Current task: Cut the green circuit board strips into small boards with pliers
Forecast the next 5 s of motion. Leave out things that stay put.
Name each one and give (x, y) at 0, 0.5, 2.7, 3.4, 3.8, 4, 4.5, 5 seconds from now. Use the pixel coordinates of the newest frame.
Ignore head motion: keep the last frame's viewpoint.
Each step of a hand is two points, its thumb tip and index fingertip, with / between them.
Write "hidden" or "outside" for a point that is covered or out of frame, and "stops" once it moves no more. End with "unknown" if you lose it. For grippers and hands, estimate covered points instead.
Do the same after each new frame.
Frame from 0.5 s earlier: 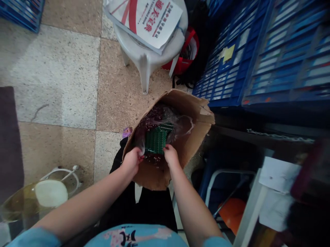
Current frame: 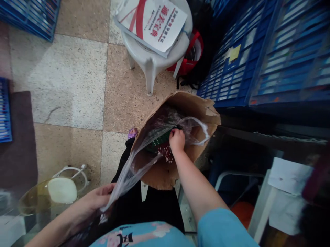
right hand: (171, 135)/(170, 133) (193, 144)/(191, 150) unknown

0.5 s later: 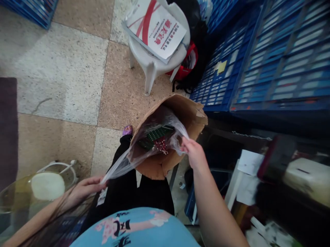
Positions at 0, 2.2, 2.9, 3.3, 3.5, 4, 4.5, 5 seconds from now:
clear plastic bag of circuit boards: (157, 139) hidden hidden outside outside hidden hidden hidden

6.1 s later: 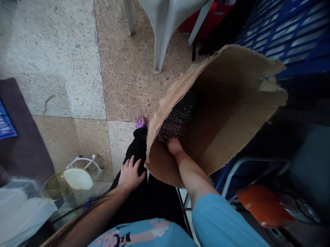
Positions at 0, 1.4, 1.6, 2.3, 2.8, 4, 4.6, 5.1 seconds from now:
stack of green circuit board panels: (173, 128) hidden (170, 128) (172, 127) (172, 130) (120, 175) (117, 176) (115, 177)
left hand: (144, 172)/(139, 159) (145, 170)/(139, 157) (145, 170)/(140, 158) (142, 171)/(137, 159) (140, 169)/(136, 158) (75, 172)/(109, 162) unknown

